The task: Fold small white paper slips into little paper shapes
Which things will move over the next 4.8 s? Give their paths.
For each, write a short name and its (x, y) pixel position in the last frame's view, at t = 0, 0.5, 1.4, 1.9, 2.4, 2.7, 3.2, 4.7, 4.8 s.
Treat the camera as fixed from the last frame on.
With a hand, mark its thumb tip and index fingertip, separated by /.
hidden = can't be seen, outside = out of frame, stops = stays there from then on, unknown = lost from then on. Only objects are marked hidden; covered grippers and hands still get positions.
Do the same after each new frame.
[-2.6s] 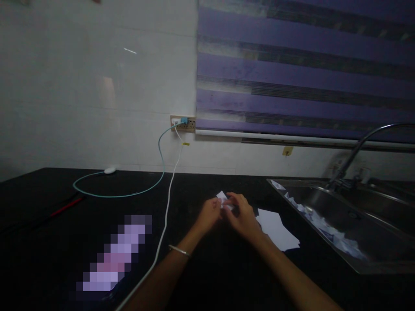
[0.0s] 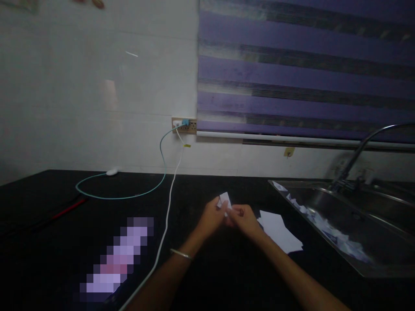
left hand: (228, 200)/(227, 207) (227, 197)/(225, 208) (225, 196)/(226, 203) (223, 195)/(224, 202) (223, 196)/(224, 197) (224, 197)/(225, 197) (226, 199)/(225, 199) (227, 204)/(228, 205) (227, 204)/(228, 205)
right hand: (225, 208)/(227, 221) (225, 209)/(227, 219) (225, 211)/(228, 222) (228, 206)/(229, 213) (233, 200)/(232, 197) (234, 199)/(232, 197) (234, 199)/(231, 199) (231, 205)/(230, 204) (232, 204)/(230, 204)

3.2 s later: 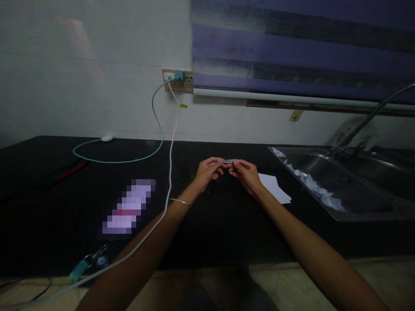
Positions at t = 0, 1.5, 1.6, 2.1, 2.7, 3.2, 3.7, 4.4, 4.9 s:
left hand: (225, 162)/(224, 162) (226, 166)/(226, 168) (226, 166)/(227, 168) (225, 165)/(226, 162) (224, 162)/(221, 169) (230, 169)/(226, 173) (228, 167)/(223, 175) stops
right hand: (233, 161)/(230, 162) (230, 167)/(228, 167) (231, 166)/(228, 167) (231, 166)/(230, 165) (229, 167)/(230, 166) (230, 167)/(231, 167) (229, 168)/(229, 168) (227, 168)/(228, 170) (229, 168)/(227, 175)

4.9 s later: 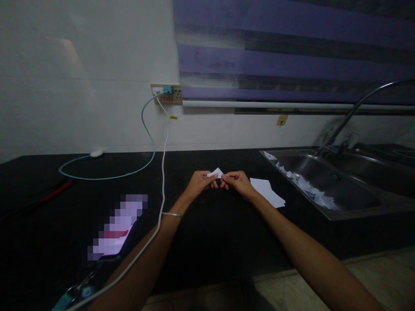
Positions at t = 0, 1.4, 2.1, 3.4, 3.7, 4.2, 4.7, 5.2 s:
right hand: (221, 176)/(221, 183) (228, 169)/(223, 177) (223, 184)/(220, 186) (226, 172)/(225, 172) (222, 175)/(221, 174) (222, 174)/(221, 173) (220, 178)/(220, 179) (221, 178)/(220, 179)

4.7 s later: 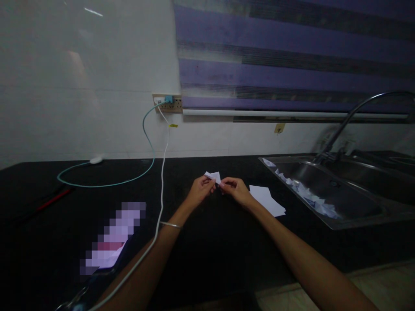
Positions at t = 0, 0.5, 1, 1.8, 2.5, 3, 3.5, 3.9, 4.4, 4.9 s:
small folded white paper: (214, 177) (215, 178) (214, 178) (216, 185) (220, 193) (222, 197) (224, 194) (224, 195) (226, 194) (214, 185)
left hand: (218, 180)/(215, 185) (217, 175)/(215, 183) (211, 174)/(215, 178) (209, 184)/(211, 185) (214, 190)/(214, 184) (220, 192)/(215, 187) (221, 184)/(217, 192) (221, 185)/(217, 193) (223, 186)/(219, 194) (210, 175)/(205, 185)

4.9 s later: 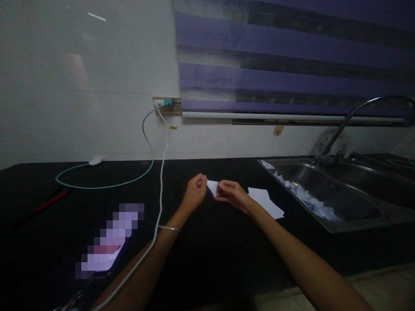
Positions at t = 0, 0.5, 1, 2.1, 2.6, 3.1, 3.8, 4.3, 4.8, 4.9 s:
small folded white paper: (213, 187) (216, 187) (213, 187) (216, 190) (217, 186) (217, 190) (218, 186) (222, 190) (220, 192) (219, 192)
left hand: (209, 177)/(204, 187) (216, 182)/(212, 189) (218, 183)/(214, 190) (215, 189)/(214, 182) (213, 177)/(220, 190) (218, 182)/(220, 198) (212, 178)/(220, 201) (217, 184)/(214, 198) stops
right hand: (220, 185)/(219, 188) (218, 188)/(219, 186) (215, 191)/(217, 191) (220, 189)/(218, 191) (221, 187)/(216, 186) (218, 190)/(216, 188) (221, 189)/(220, 193) (220, 192)/(219, 192) stops

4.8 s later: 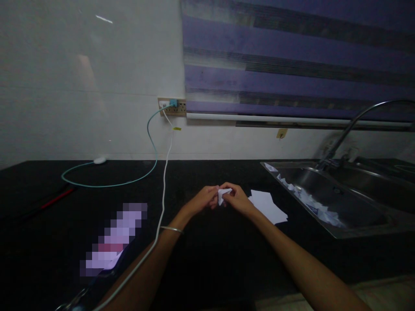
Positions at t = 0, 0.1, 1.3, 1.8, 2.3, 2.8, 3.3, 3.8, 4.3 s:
small folded white paper: (222, 194) (222, 194) (219, 190) (218, 187) stops
left hand: (221, 186)/(218, 201) (222, 186)/(218, 202) (222, 191)/(223, 202) (223, 192)/(223, 200) (220, 186)/(216, 178) (220, 186)/(218, 185) stops
right hand: (222, 196)/(219, 192) (223, 195)/(220, 192) (221, 188)/(222, 191) (222, 188)/(221, 187) (223, 188)/(221, 180) (223, 189)/(220, 181) (224, 186)/(222, 185) stops

